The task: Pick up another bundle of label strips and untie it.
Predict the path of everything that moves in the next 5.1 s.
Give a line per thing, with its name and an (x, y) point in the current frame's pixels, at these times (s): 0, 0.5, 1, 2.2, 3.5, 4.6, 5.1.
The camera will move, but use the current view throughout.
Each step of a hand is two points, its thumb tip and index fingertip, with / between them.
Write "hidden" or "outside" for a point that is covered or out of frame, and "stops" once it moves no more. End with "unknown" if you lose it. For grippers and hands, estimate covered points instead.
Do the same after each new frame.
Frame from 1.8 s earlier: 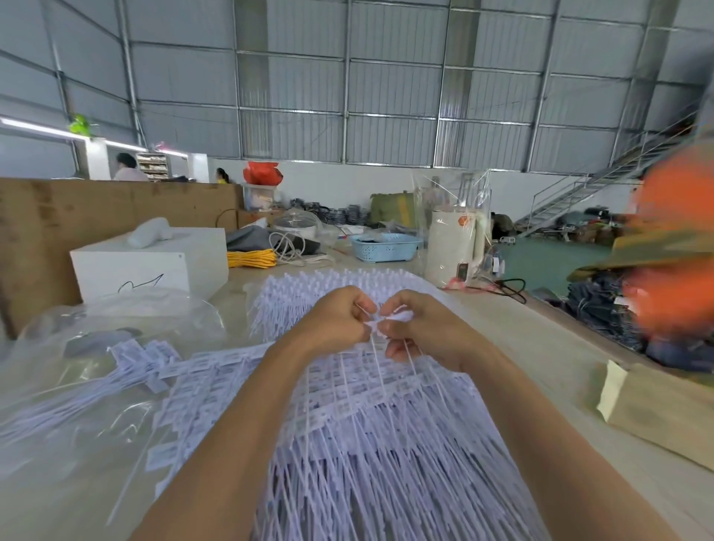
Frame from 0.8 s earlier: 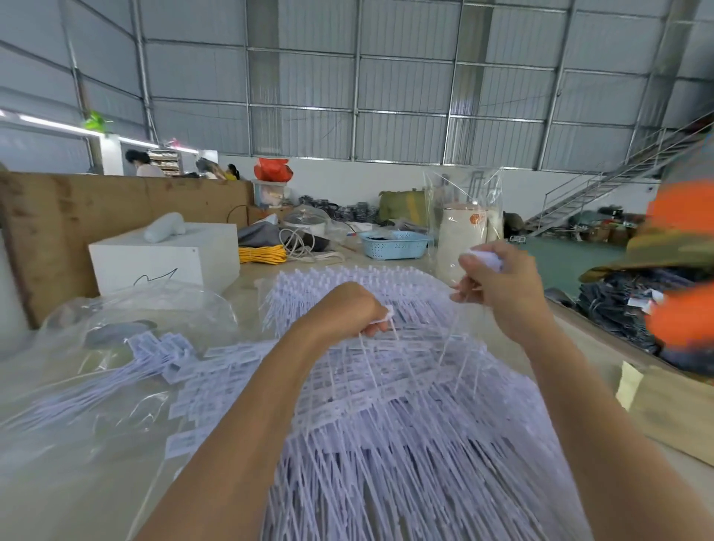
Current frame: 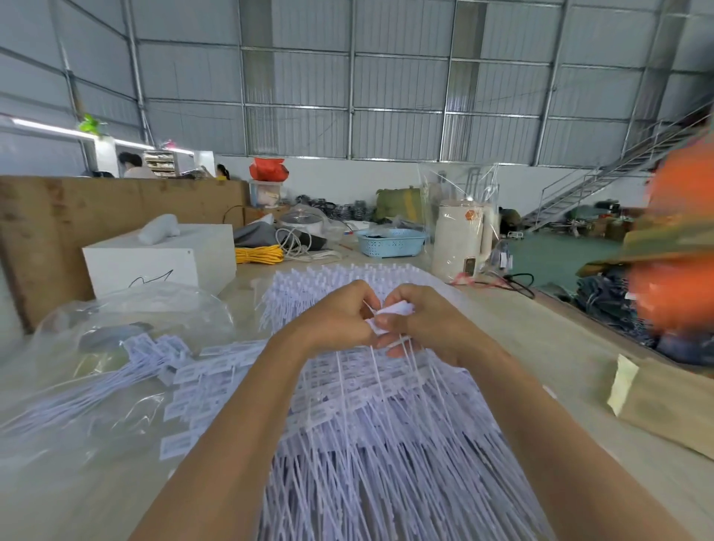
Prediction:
bundle of white label strips: (379, 337) (381, 334) (406, 321) (212, 297) hidden hidden hidden
bundle of white label strips: hidden hidden hidden hidden (349, 345) (353, 359) (334, 357)
left hand: (390, 338)/(381, 312) (376, 313)/(366, 338) (374, 312)/(360, 335) (183, 306)/(204, 302) (347, 360)/(331, 353) (343, 342)/(341, 351) (321, 328)/(311, 323)
right hand: (375, 319)/(382, 314) (386, 322)/(389, 318) (426, 291)/(425, 283) (218, 284)/(213, 287) (367, 334)/(364, 335) (364, 342)/(365, 349) (343, 342)/(343, 354)

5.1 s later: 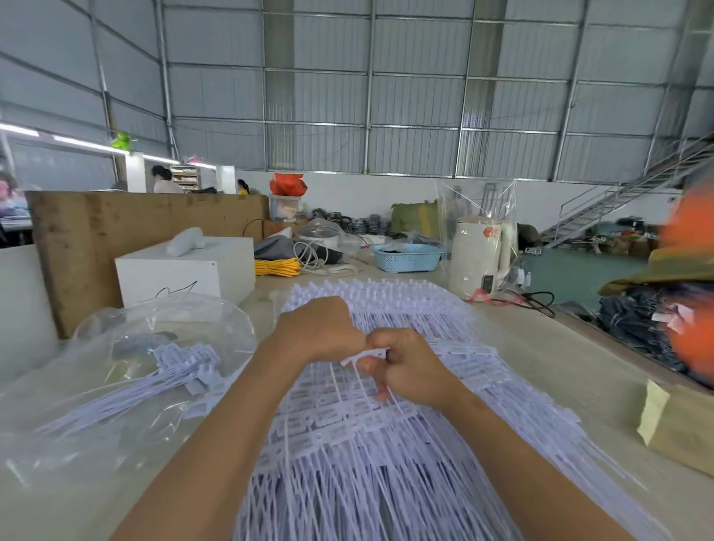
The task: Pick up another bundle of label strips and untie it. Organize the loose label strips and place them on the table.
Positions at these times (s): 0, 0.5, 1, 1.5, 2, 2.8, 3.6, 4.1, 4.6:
bundle of white label strips: (355, 374) (354, 368) (304, 349) (354, 361) (349, 358) (351, 343) (382, 347) (395, 369) (514, 306)
left hand: (342, 344)/(333, 339) (347, 345)/(336, 348) (322, 326)/(313, 333) (358, 346)/(377, 323) (345, 348)/(367, 335) (350, 328)/(365, 314) (388, 330)/(374, 327) (402, 350)/(372, 361) (395, 345)/(356, 359)
right hand: (363, 359)/(363, 371) (365, 355)/(369, 365) (533, 275)/(544, 267) (374, 324)/(390, 333) (365, 344)/(376, 356) (480, 279)/(502, 295) (400, 332)/(386, 328) (429, 368)/(405, 356) (471, 278)/(474, 292)

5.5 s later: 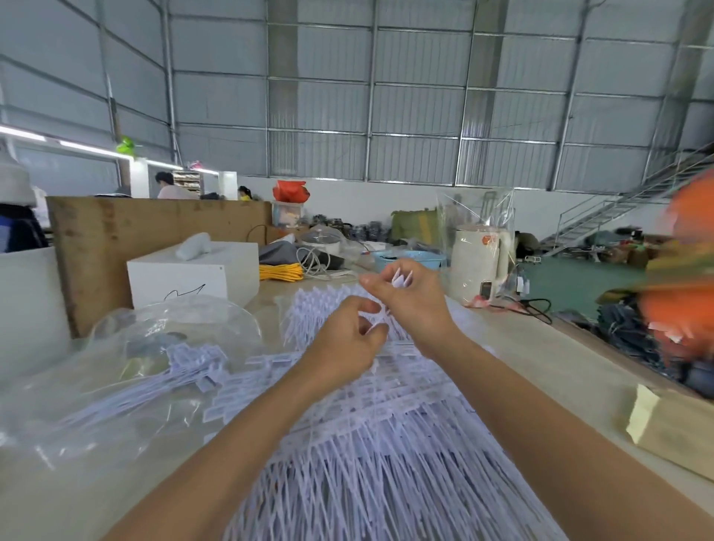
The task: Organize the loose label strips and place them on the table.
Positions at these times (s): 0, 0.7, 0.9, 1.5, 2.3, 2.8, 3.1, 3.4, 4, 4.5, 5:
bundle of white label strips: (388, 301) (153, 341) (149, 350) hidden hidden hidden hidden hidden hidden hidden hidden
bundle of white label strips: hidden hidden hidden hidden (398, 368) (408, 377) (409, 375) (411, 367) (399, 365) (395, 354) (403, 342)
left hand: (385, 318)/(378, 308) (125, 345)/(144, 347) (123, 359)/(141, 361) (214, 325)/(204, 316) (419, 342)/(413, 329) (406, 351)/(392, 368) (402, 361)/(397, 368) (406, 350)/(395, 358) (395, 361)/(398, 355) (387, 329)/(383, 340) (391, 335)/(377, 334)
right hand: (362, 275)/(383, 286) (202, 352)/(214, 354) (210, 364)/(231, 374) (273, 316)/(283, 326) (411, 335)/(402, 364) (414, 358)/(412, 366) (416, 354)/(413, 363) (420, 346)/(416, 354) (392, 339)/(397, 344) (389, 342)/(392, 344) (441, 303)/(439, 299)

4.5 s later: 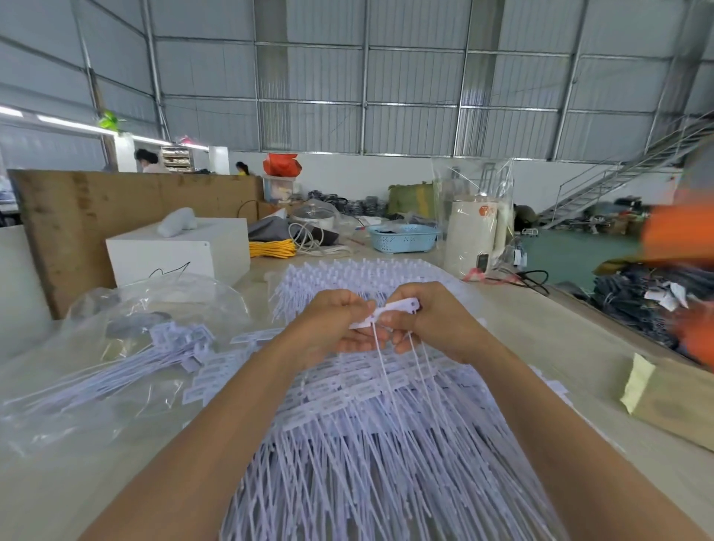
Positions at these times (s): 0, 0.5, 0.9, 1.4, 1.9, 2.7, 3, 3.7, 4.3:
clear plastic bag: (125, 359) (125, 359) (125, 359) (125, 359) (125, 359) (125, 359) (126, 358) (113, 338) (143, 338)
bundle of white label strips: (385, 329) (393, 317) (393, 317) (398, 316) (421, 307) (146, 328) (147, 336) hidden hidden
left hand: (377, 304)/(372, 315) (380, 309)/(364, 309) (376, 262)/(386, 285) (395, 280)/(369, 277) (424, 322)/(431, 326) (103, 343)/(129, 338) (146, 338)/(136, 337) (152, 362)/(144, 322) (334, 320)/(333, 320)
right hand: (379, 317)/(382, 319) (433, 276)/(431, 271) (384, 289)/(389, 295) (379, 289)/(381, 286) (413, 261)/(411, 266) (188, 313)/(199, 297) (205, 340)/(216, 341) (248, 322)/(253, 288) (446, 313)/(461, 333)

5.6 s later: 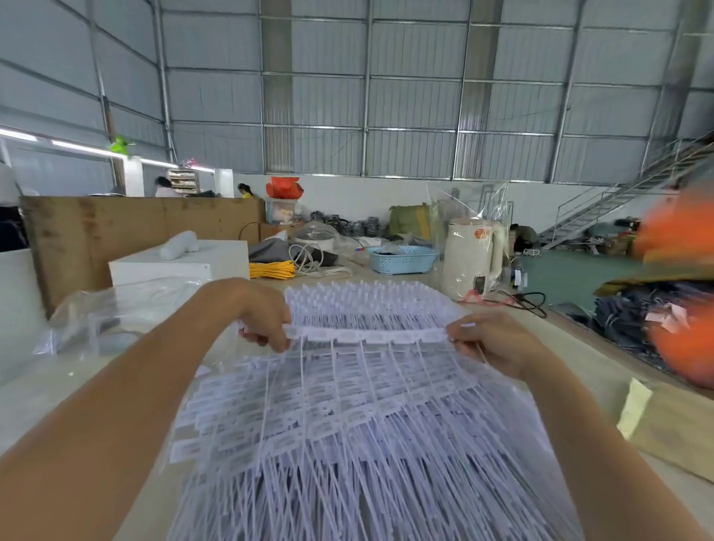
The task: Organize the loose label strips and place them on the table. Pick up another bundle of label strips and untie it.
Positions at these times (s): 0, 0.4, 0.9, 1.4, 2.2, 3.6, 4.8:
bundle of white label strips: (366, 351) (416, 352) (415, 357) (402, 360) (405, 359) (397, 358) (389, 339)
left hand: (282, 348)/(272, 344) (440, 324)/(427, 350) (432, 328)/(432, 345) (416, 348)/(433, 353) (414, 335)/(408, 353) (399, 350)/(397, 334) (377, 319)/(386, 334)
right hand: (450, 334)/(445, 335) (440, 326)/(438, 330) (437, 332)/(440, 337) (447, 308)/(451, 311) (418, 338)/(418, 344) (406, 334)/(410, 337) (461, 279)/(463, 273)

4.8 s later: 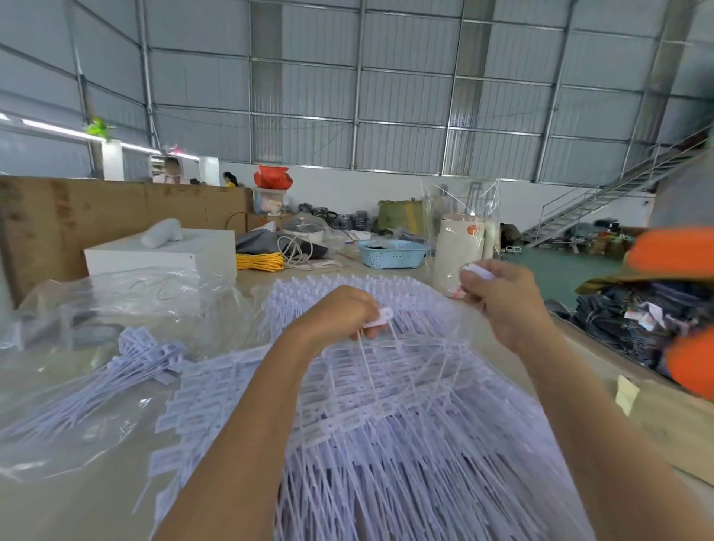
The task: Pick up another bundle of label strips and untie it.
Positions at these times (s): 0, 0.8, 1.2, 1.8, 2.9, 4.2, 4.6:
clear plastic bag: (112, 363) (112, 363) (112, 363) (112, 363) (63, 348) (112, 356) (112, 356)
bundle of white label strips: (385, 335) (487, 267) (526, 243) (407, 305) (131, 345) hidden hidden
bundle of white label strips: hidden (373, 342) (368, 359) hidden hidden (362, 359) (386, 363)
left hand: (373, 314)/(383, 330) (368, 342)/(379, 337) (370, 327)/(382, 318) (427, 282)/(438, 308) (109, 343)/(123, 353) (355, 346)/(344, 347) (381, 336)/(366, 362)
right hand: (460, 274)/(461, 268) (468, 237)/(466, 229) (524, 188)/(531, 181) (420, 251)/(405, 252) (171, 330)/(186, 300) (393, 350)/(380, 360) (393, 337)/(396, 351)

